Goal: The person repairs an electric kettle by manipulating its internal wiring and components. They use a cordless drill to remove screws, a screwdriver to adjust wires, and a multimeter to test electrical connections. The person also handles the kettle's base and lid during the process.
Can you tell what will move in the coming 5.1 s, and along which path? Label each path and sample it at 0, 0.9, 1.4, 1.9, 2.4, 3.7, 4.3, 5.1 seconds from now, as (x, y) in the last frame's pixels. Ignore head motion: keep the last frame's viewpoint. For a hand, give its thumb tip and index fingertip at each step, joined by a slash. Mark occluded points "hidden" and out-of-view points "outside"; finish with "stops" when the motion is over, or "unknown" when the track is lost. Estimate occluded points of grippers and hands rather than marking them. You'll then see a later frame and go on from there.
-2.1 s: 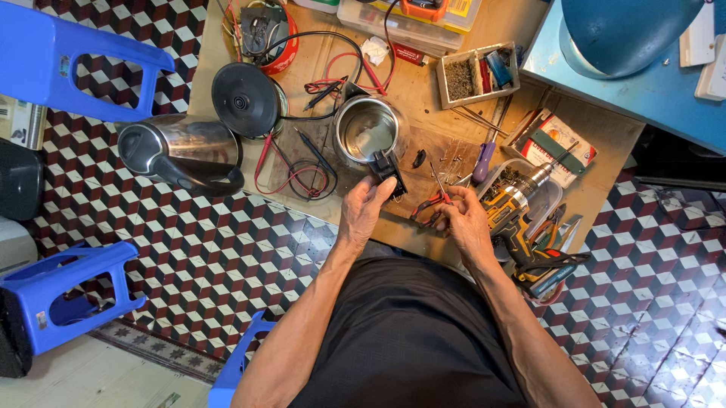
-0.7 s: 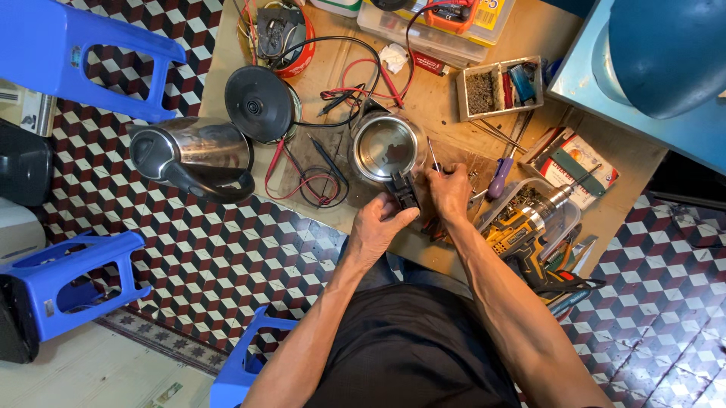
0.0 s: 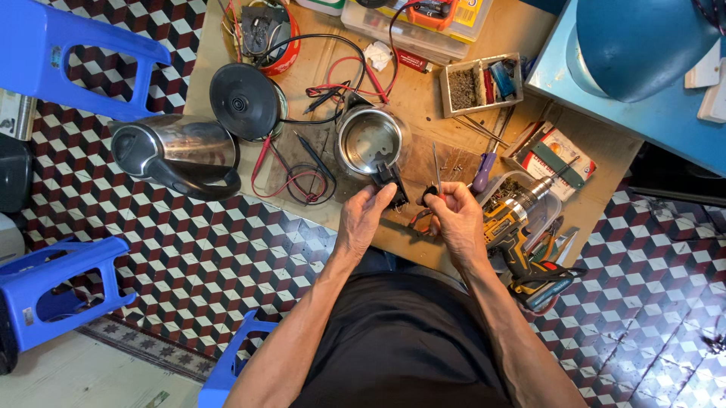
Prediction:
thin screwdriver with black and red handle: (438, 181) (435, 201) (483, 216) (481, 218) (434, 221) (414, 199) (408, 200) (430, 207)
small black plastic switch piece: (430, 194) (425, 214) (476, 215) (481, 216) (414, 224) (393, 188) (384, 187) hidden
left hand: (391, 189)/(393, 196) (411, 214)/(419, 205) (453, 199)/(459, 194) (467, 221)/(473, 201) (408, 222)/(404, 217) (381, 183)/(388, 125) (373, 183)/(382, 160) (371, 180)/(382, 152)
right hand: (429, 196)/(433, 193) (425, 215)/(429, 212) (486, 209)/(467, 215) (486, 209)/(472, 221) (412, 234)/(419, 213) (403, 200)/(419, 188) (400, 200)/(411, 185) (416, 200)/(433, 186)

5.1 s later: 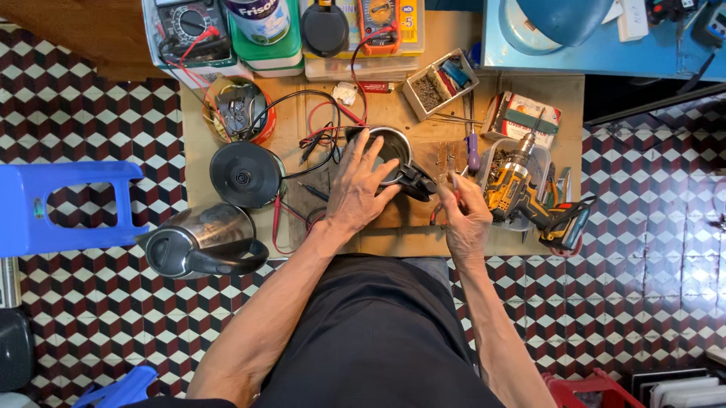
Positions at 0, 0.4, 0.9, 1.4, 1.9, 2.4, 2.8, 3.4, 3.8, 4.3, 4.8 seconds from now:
small steel kettle body with black handle: (383, 156) (386, 157) (383, 156) (388, 158) (385, 158) (384, 157) (384, 158) (384, 158) (385, 158) (388, 160) (390, 173)
thin screwdriver with black and red handle: (456, 190) (446, 186) (444, 183) (454, 205) (457, 210) (447, 204) (442, 209) (442, 208) (422, 208) (468, 192) (445, 169)
left hand: (397, 190)/(397, 162) (407, 174)/(390, 131) (405, 174)/(388, 133) (430, 191)/(391, 133) (416, 182)/(387, 135) (400, 177)/(386, 140) (400, 177)/(386, 140) (400, 176)/(387, 140) (402, 177)/(390, 141) (402, 173)/(386, 137) (339, 69)/(316, 57)
right hand: (442, 189)/(450, 173) (441, 188)/(434, 182) (437, 188)/(433, 181) (471, 188)/(438, 187) (464, 190)/(444, 188) (439, 207)/(445, 193) (436, 211)/(442, 195) (435, 212)/(441, 197) (421, 217)/(427, 196) (463, 204)/(466, 201) (449, 175)/(451, 173)

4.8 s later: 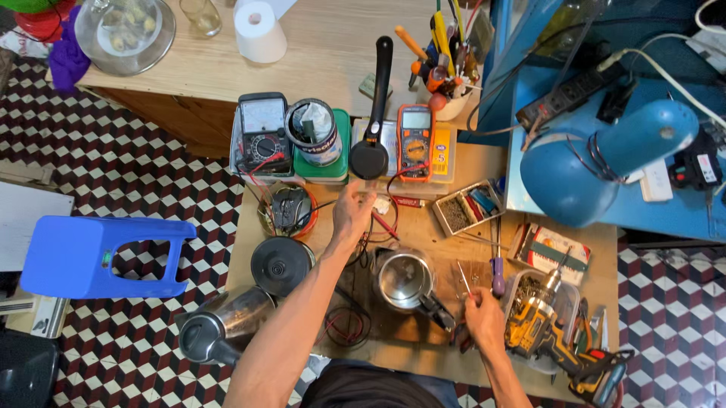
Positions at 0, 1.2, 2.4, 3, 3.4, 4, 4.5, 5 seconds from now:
black kettle lid with orange ring and long handle cover: (370, 150) (379, 112) (373, 219) (464, 316) (433, 318) (428, 318) (421, 336) (414, 305)
left hand: (374, 193)/(357, 179) (391, 132)/(360, 110) (375, 233)/(370, 217) (434, 323)/(450, 308) (416, 355)/(436, 300) (423, 344)/(444, 312) (415, 357)/(439, 330) (404, 303)/(409, 271)
right hand: (471, 296)/(473, 292) (482, 345)/(499, 333) (465, 335)/(457, 316) (515, 313)/(506, 304) (480, 327)/(478, 310) (451, 388)/(438, 355) (458, 395)/(480, 361) (454, 377)/(473, 351)

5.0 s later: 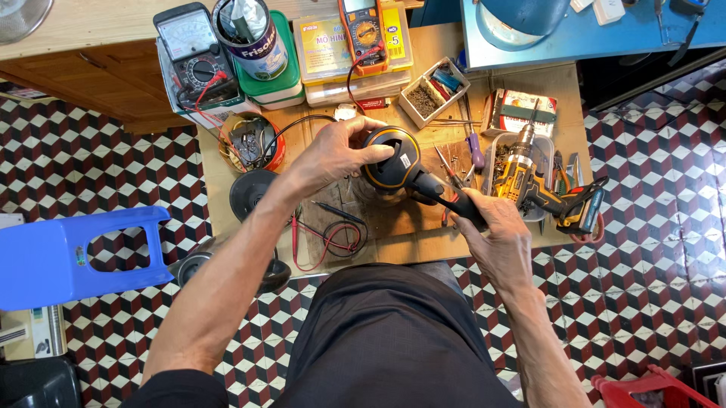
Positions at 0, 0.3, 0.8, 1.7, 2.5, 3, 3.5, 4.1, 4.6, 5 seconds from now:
small steel kettle body with black handle: (386, 181) (387, 175) (389, 166) (409, 155) (431, 140) (430, 138) (429, 136) (410, 129) (377, 133) (379, 160)
black kettle lid with orange ring and long handle cover: (402, 165) (447, 165) (470, 158) (486, 149) (501, 132) (507, 135) (506, 140) (473, 122) (414, 136) (386, 116)
left hand: (391, 153)/(388, 133) (445, 167)/(440, 144) (376, 183)/(359, 153) (413, 177)/(393, 112) (446, 151)/(433, 81) (446, 148)/(434, 79) (444, 145)/(431, 76) (416, 137)/(393, 77) (393, 163)/(361, 96) (384, 128)/(369, 126)
right hand: (454, 219)/(466, 189) (451, 206)/(460, 178) (456, 204)/(463, 181) (462, 194)/(473, 179) (478, 176)/(482, 167) (476, 181)/(488, 172) (465, 176)/(480, 162) (442, 161)/(454, 141) (423, 175)/(431, 149) (420, 183)/(431, 155)

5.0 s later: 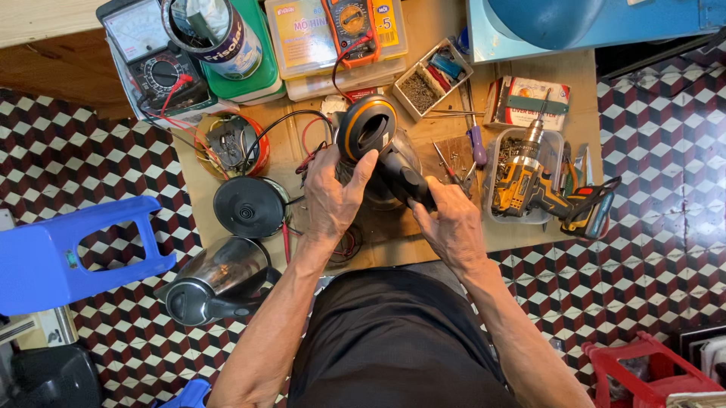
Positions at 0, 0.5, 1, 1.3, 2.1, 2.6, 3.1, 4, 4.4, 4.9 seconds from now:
small steel kettle body with black handle: (372, 168) (377, 169) (371, 169) (371, 170) (388, 176) stops
black kettle lid with orange ring and long handle cover: (377, 136) (366, 149) (366, 142) (365, 149) (392, 169) stops
left hand: (375, 156)/(357, 150) (347, 153)/(312, 139) (391, 194)/(384, 186) (424, 188)/(427, 191) (425, 233)/(414, 216) stops
right hand: (417, 207)/(428, 176) (415, 210)/(426, 180) (411, 199)/(424, 172) (420, 208)/(426, 186) (427, 223)/(422, 205) (425, 213)/(430, 194) (426, 223)/(422, 210) (428, 219)/(422, 210) (421, 216)/(421, 211) (439, 222)/(429, 212)

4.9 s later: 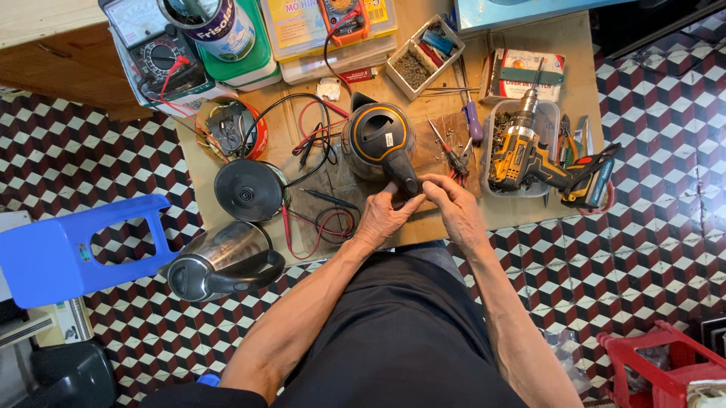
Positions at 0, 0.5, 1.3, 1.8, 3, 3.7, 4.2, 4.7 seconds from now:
black kettle lid with orange ring and long handle cover: (381, 137) (383, 137) (385, 140) (383, 139) (382, 130) (314, 37) (341, 37) outside
left hand: (422, 200)/(410, 187) (417, 200)/(409, 185) (431, 197)/(420, 185) (353, 158)/(349, 155) (367, 120)/(357, 111) (324, 57)/(347, 51) (348, 52)/(366, 54) outside
right hand: (431, 187)/(423, 181) (418, 195)/(417, 179) (421, 210)/(424, 183) (424, 210)/(434, 191) (426, 219)/(437, 196) (399, 155)/(416, 113) (411, 151)/(419, 116) (466, 164)/(472, 156)

